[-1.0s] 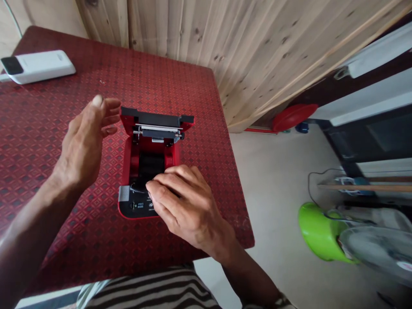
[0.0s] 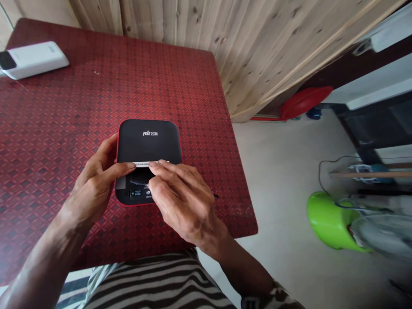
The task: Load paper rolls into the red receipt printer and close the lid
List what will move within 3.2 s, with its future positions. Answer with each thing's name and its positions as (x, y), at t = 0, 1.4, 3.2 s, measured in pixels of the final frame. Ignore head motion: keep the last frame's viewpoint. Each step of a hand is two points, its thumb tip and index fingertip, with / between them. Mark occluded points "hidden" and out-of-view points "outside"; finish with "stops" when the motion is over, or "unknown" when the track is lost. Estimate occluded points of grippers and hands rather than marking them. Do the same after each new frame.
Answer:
black paper roll with white core: (149, 156) (149, 156) (186, 139)
left hand: (138, 161)/(133, 134) (128, 176)/(123, 143) (122, 150)/(128, 138)
right hand: (155, 185)/(148, 187) (212, 160)/(205, 155) (180, 142)/(183, 135)

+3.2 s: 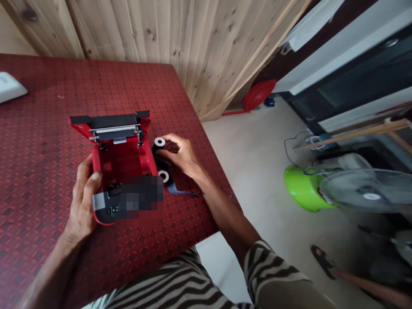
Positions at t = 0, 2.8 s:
right hand: (155, 151)/(157, 144) (172, 179)/(163, 176)

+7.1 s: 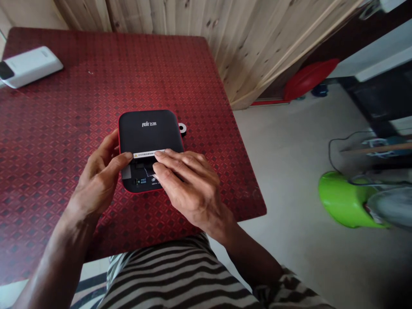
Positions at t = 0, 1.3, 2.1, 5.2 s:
black paper roll with white core: (182, 130) (182, 130) (182, 130) (160, 143)
left hand: (137, 151)/(134, 127) (124, 144)/(133, 126) (129, 160)/(127, 127) unknown
right hand: (159, 171)/(154, 169) (181, 185)/(190, 159) (204, 155)/(206, 137) (170, 154)/(159, 144)

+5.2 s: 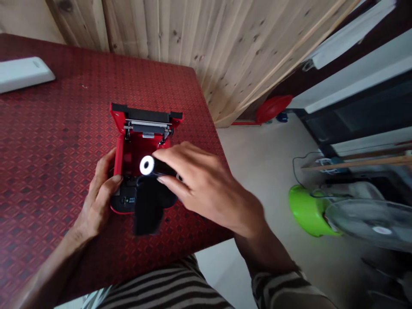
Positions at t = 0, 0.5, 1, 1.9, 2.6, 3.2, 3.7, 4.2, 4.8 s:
red and black receipt printer with hinged lid: hidden (144, 161) (145, 163) (149, 169) (146, 169) (148, 168) (146, 166) (144, 163) (145, 162)
black paper roll with white core: (156, 167) (142, 164) (142, 164) (147, 175) (147, 175) (147, 175) (147, 175) (139, 161) (140, 158)
right hand: (165, 177)/(155, 168) (148, 159)/(144, 165) (148, 165)/(139, 166) (159, 193)/(150, 190) (155, 193)/(152, 192) (187, 195)/(184, 189) (192, 176)/(188, 175) (137, 157)/(136, 160) (140, 161)/(138, 160)

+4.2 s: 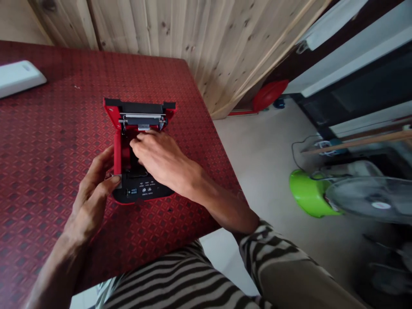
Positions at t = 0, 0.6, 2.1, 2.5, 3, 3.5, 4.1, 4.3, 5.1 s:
black paper roll with white core: (138, 154) (137, 151) (176, 143) stops
black paper roll with white core: hidden hidden (189, 161) (141, 157) (141, 155) (141, 157) hidden hidden hidden
left hand: (118, 175)/(116, 147) (119, 174)/(117, 147) (119, 172)/(119, 147) (119, 174)/(118, 147) (119, 175)/(117, 148) (79, 119)/(101, 125) (121, 149)/(122, 133) (126, 161)/(123, 141) (119, 176)/(116, 149)
right hand: (135, 151)/(135, 154) (138, 154)/(136, 153) (187, 170)/(185, 158) (146, 160)/(140, 159) (143, 152)/(140, 157) (144, 186)/(136, 178) (152, 188)/(147, 189) (153, 183)/(150, 187) (178, 186)/(176, 175)

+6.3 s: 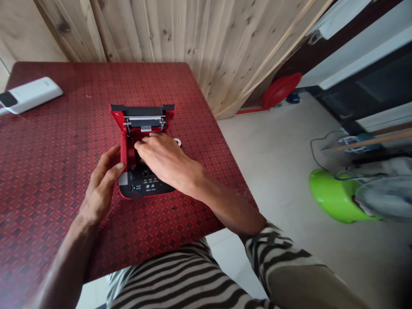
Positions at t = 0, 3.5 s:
black paper roll with white core: (178, 142) (162, 154)
right hand: (143, 150)/(140, 154) (167, 162)/(158, 150)

